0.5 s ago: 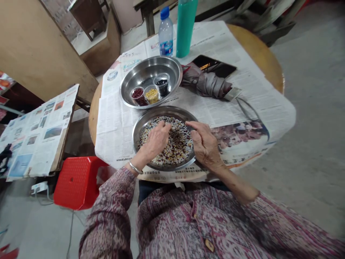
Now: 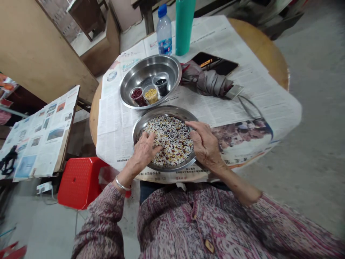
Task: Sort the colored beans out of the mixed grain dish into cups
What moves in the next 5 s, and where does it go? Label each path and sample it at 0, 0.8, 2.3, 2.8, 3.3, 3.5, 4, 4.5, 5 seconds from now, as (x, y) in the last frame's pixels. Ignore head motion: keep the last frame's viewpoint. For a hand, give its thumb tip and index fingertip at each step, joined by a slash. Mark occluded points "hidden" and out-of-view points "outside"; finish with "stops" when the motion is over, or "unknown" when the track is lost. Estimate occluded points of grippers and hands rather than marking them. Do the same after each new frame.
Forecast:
left hand: (160, 147)/(157, 138) (169, 154)/(164, 140) (168, 147)/(165, 127) (176, 156)/(179, 137) (187, 152)/(185, 128) (175, 159)/(184, 146) (145, 140)/(151, 138) (140, 145)/(145, 143) (141, 144)/(146, 143)
right hand: (191, 132)/(183, 124) (191, 132)/(183, 124) (190, 132)/(182, 125) (191, 133)/(182, 125) (190, 134)/(182, 126) (190, 134)/(181, 126) (176, 141)/(172, 134) (154, 147)/(145, 144) (160, 157)/(156, 153)

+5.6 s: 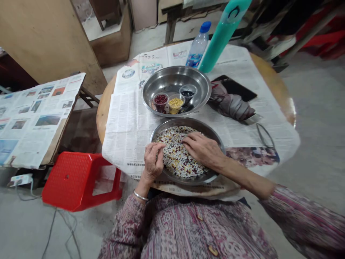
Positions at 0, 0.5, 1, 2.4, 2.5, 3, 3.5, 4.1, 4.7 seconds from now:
mixed grains and beans: (182, 152) (184, 153) (185, 146) (183, 152) (183, 152) (184, 148) (183, 151) (184, 152) (186, 146)
right hand: (184, 144)/(182, 144) (176, 145)/(170, 146) (170, 155)/(164, 159) (158, 100)/(157, 101) (158, 99)/(157, 100) (176, 167)/(176, 171) (173, 137)/(172, 131) (195, 140)/(189, 138) (162, 157)/(159, 156)

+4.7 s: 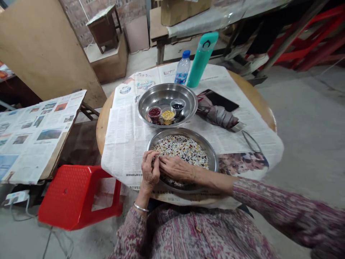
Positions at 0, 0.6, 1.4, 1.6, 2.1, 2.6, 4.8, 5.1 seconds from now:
mixed grains and beans: (181, 155) (180, 157) (180, 157) (180, 157) (180, 161) (180, 161) (177, 161) (176, 157)
right hand: (160, 167)/(158, 166) (178, 161)/(178, 162) (173, 162)/(172, 163) (167, 160)/(163, 162) (170, 122)/(168, 122) (167, 116)/(167, 117) (177, 152)/(174, 151) (177, 163)/(174, 164)

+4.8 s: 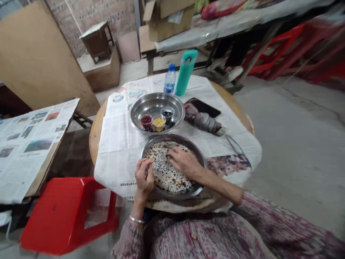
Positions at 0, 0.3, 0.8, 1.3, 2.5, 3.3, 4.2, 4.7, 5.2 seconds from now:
left hand: (149, 165)/(153, 164) (148, 164)/(152, 162) (175, 185)/(180, 174) (177, 173)/(177, 172) (174, 170)/(177, 169) (175, 152)/(176, 148) (164, 157)/(170, 155) (171, 126)/(174, 127) (167, 114)/(169, 116)
right hand: (169, 159)/(166, 158) (169, 170)/(166, 171) (190, 166)/(183, 161) (192, 168)/(184, 162) (198, 167)/(193, 153) (197, 166)/(192, 154) stops

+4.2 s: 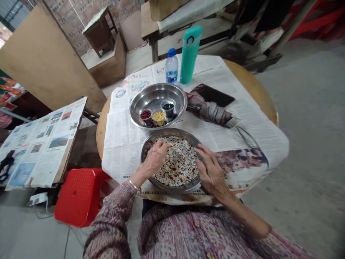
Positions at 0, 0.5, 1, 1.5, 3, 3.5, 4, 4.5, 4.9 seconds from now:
left hand: (165, 151)/(171, 149) (169, 120)/(174, 121) (168, 106)/(171, 107) (170, 106)/(172, 108) (165, 164)/(162, 157) (183, 157)/(189, 157) (178, 172)/(174, 161) (163, 151)/(168, 148) (187, 151)/(177, 137)

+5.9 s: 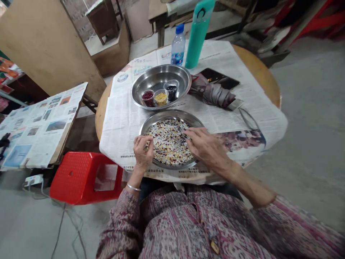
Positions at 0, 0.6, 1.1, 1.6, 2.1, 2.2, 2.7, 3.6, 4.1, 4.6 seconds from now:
right hand: (188, 139)/(182, 135) (164, 141)/(162, 142) (179, 156)/(177, 162) (153, 142)/(148, 135) (162, 143)/(162, 126) (160, 150)/(156, 134) (162, 149)/(156, 137) (164, 153)/(153, 143) (153, 148)/(147, 138) (174, 137)/(169, 133)

